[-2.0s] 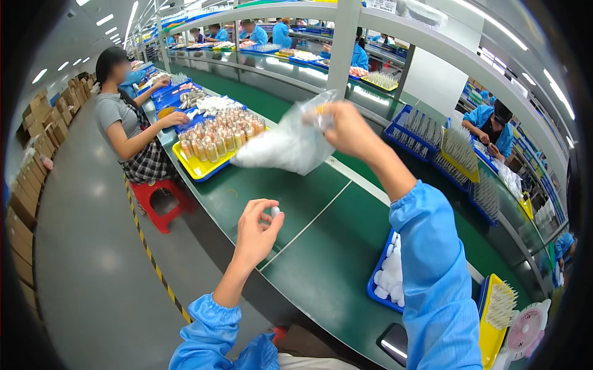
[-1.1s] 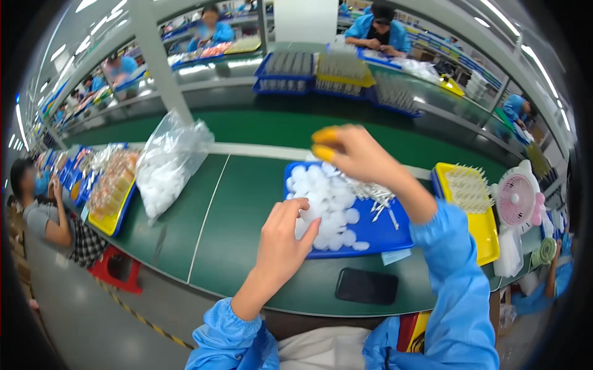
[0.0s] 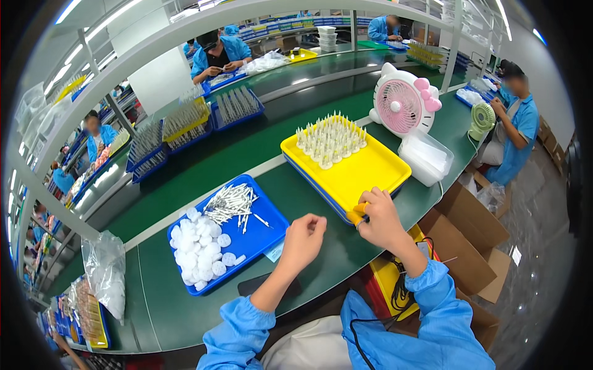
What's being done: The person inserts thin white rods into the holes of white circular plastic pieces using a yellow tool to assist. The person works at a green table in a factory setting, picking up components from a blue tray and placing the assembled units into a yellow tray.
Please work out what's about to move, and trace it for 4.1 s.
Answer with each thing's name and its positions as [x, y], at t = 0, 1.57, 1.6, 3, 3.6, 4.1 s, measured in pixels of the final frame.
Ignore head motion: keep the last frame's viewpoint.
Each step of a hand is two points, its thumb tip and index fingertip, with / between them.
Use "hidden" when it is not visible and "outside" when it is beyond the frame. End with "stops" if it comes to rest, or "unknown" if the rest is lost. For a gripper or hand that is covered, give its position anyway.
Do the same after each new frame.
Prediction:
yellow plastic tray: hidden [156, 305] [161, 307] [157, 270] stops
yellow tray full of assembled units: [346, 164] [336, 162] [334, 163] [318, 169] stops
left hand: [324, 218]/[321, 223] [127, 341]/[136, 340] [131, 344]/[140, 343] [223, 251]/[222, 241] [230, 258]/[223, 255] [235, 263]/[228, 255]
right hand: [361, 220]/[360, 213] [356, 203]/[361, 193] [355, 202]/[360, 191] [250, 256]/[230, 243] [260, 260]/[240, 246] [253, 267]/[241, 255]

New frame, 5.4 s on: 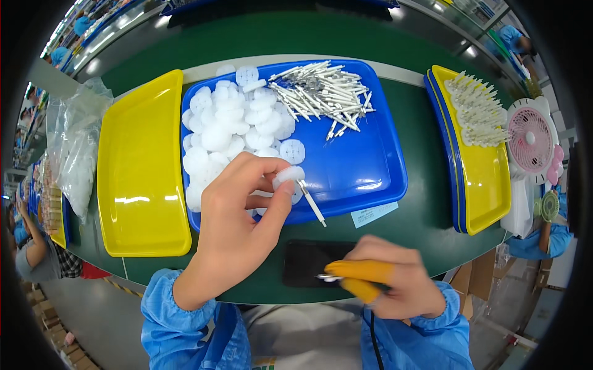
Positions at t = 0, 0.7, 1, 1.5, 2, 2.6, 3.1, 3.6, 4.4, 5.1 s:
white perforated plastic disc: [289, 177] [290, 177] [297, 181] [300, 190] [290, 180] [294, 186] [298, 189] [292, 177] [286, 179] [285, 178]
thin white metal-tipped rod: [313, 205] [309, 209] [321, 208] [317, 206] [312, 204] [313, 219] [310, 212] [308, 204] [305, 213] [304, 213]
thin white metal-tipped rod: [330, 277] [322, 188] [316, 191] [308, 199] [312, 201] [318, 215] [317, 208] [315, 202] [311, 209] [309, 207]
thin white metal-tipped rod: hidden hidden hidden hidden [336, 131] [312, 197] [306, 198] [314, 197] [315, 203] [311, 201]
thin white metal-tipped rod: hidden hidden hidden hidden hidden hidden hidden [333, 129] [310, 185] [303, 184]
left hand: [288, 187]/[290, 170] [289, 187]/[288, 177] [295, 195]/[293, 181] [298, 206]/[293, 192] [288, 191]/[288, 174] [295, 197]/[290, 183] [293, 203]/[290, 192] [289, 191]/[287, 177] [288, 191]/[283, 178] [285, 191]/[281, 178]
right hand: [349, 286]/[327, 266] [349, 224]/[336, 192] [350, 222]/[330, 190] [330, 224]/[316, 197] [357, 150]/[348, 140] [343, 225]/[318, 194] [329, 225]/[314, 197] [344, 151]/[341, 135] [347, 218]/[321, 184] [340, 225]/[319, 194]

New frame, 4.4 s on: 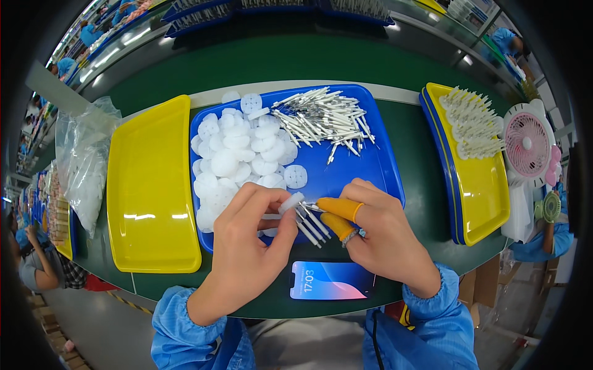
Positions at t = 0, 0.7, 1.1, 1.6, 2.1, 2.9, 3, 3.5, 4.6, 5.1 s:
white perforated plastic disc: [291, 203] [290, 202] [293, 200] [294, 203] [295, 206] [164, 152] [124, 148] [118, 140] stops
thin white metal-tipped rod: [309, 232] [308, 232] [310, 231] [313, 231] [259, 200] [190, 159] [142, 147] hidden hidden hidden
thin white metal-tipped rod: hidden hidden hidden hidden hidden hidden hidden [354, 178] [307, 216] [313, 220]
left hand: [292, 213]/[288, 201] [290, 212]/[286, 201] [292, 217]/[284, 205] [289, 218]/[282, 208] [294, 219]/[287, 207] [164, 157]/[158, 154] [125, 148]/[122, 151] [193, 121]/[190, 116] [292, 211]/[291, 191] [290, 212]/[290, 197]
right hand: [348, 236]/[323, 206] [342, 243]/[321, 215] [336, 242]/[319, 215] [344, 234]/[323, 207] [326, 234]/[308, 212] [367, 153]/[360, 138] [364, 159]/[356, 144] [369, 192]/[363, 177] [338, 245]/[315, 211] [343, 248]/[321, 216]

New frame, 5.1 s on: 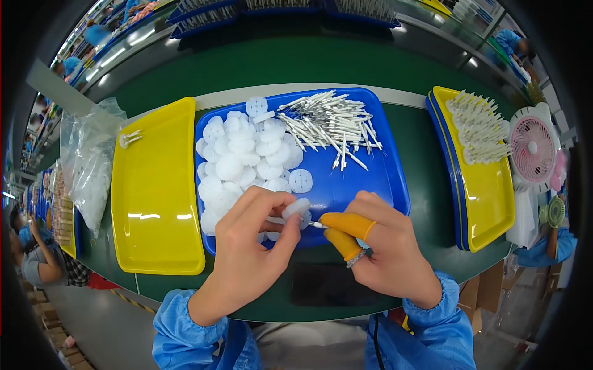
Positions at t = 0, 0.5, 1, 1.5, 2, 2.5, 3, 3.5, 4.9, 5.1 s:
white perforated plastic disc: [296, 209] [296, 210] [302, 220] [299, 212] [303, 221] [296, 210] [298, 213] stops
thin white metal-tipped rod: [317, 225] [316, 215] [311, 223] [315, 217] [309, 224] [319, 232] [323, 230] hidden [322, 236] hidden
thin white metal-tipped rod: hidden hidden hidden hidden hidden [349, 162] [316, 218] [310, 222] hidden hidden
thin white metal-tipped rod: hidden hidden hidden hidden hidden hidden [380, 183] [380, 183] [316, 217] [311, 219]
left hand: [294, 217]/[294, 202] [294, 221]/[290, 210] [296, 217]/[296, 211] [298, 226]/[292, 214] [302, 236]/[300, 221] [294, 221]/[295, 209] [299, 224]/[295, 210] [302, 229]/[295, 216] stops
right hand: [347, 253]/[325, 222] [343, 248]/[327, 216] [338, 255]/[327, 228] [342, 250]/[327, 220] [327, 256]/[319, 235] [361, 172]/[351, 162] [348, 244]/[325, 217] [333, 254]/[323, 232] [346, 246]/[325, 217] [337, 250]/[319, 223]

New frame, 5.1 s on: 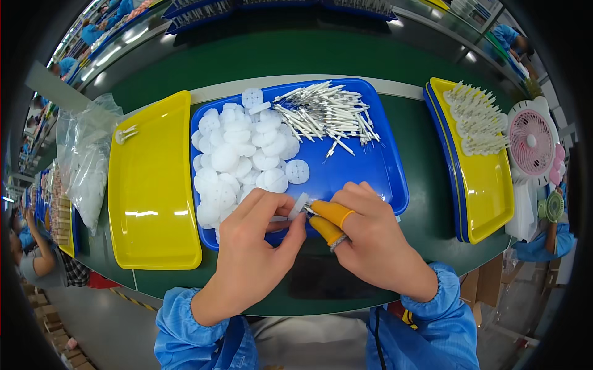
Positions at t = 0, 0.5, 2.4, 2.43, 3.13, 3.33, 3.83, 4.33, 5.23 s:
white perforated plastic disc: [298, 206] [300, 213] [297, 207] [297, 208] [176, 161] [121, 161] [116, 150] stops
thin white metal-tipped rod: hidden hidden hidden hidden [337, 149] [334, 156] [345, 177] [339, 178] [317, 214]
left hand: [299, 218]/[293, 208] [299, 228]/[295, 211] [297, 221]/[290, 207] [296, 222]/[291, 207] [182, 169]/[176, 163] [124, 162]/[121, 164] [121, 148]/[114, 148] [262, 109]/[257, 96] [300, 211]/[300, 192]
right hand: [335, 242]/[317, 214] [325, 244]/[320, 230] [332, 243]/[316, 218] [332, 243]/[315, 217] [356, 160]/[344, 142] [357, 164]/[343, 151] [358, 190]/[350, 174] [352, 192]/[341, 173] [346, 243]/[324, 209]

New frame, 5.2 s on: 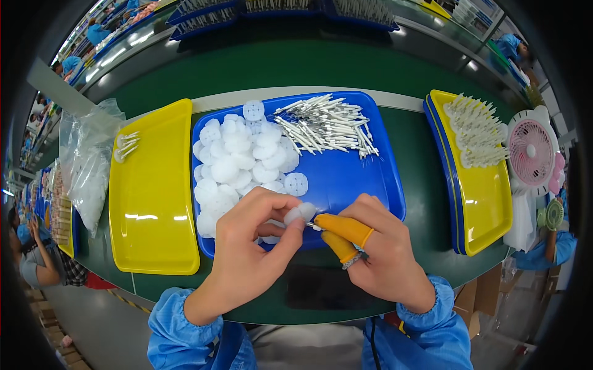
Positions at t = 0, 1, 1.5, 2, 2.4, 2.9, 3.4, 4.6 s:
thin white metal-tipped rod: hidden hidden hidden hidden hidden [348, 204] [350, 203] [311, 226]
left hand: [299, 223]/[299, 205] [295, 224]/[288, 213] [296, 229]/[293, 219] [295, 230]/[295, 216] [288, 222]/[288, 206] [291, 226]/[291, 214] [294, 225]/[292, 213] [302, 231]/[297, 221]
right hand: [344, 255]/[322, 222] [342, 261]/[331, 234] [334, 257]/[318, 227] [333, 243]/[316, 219] [379, 162]/[365, 151] [380, 216]/[363, 201] [390, 212]/[375, 203] [334, 259]/[321, 233]

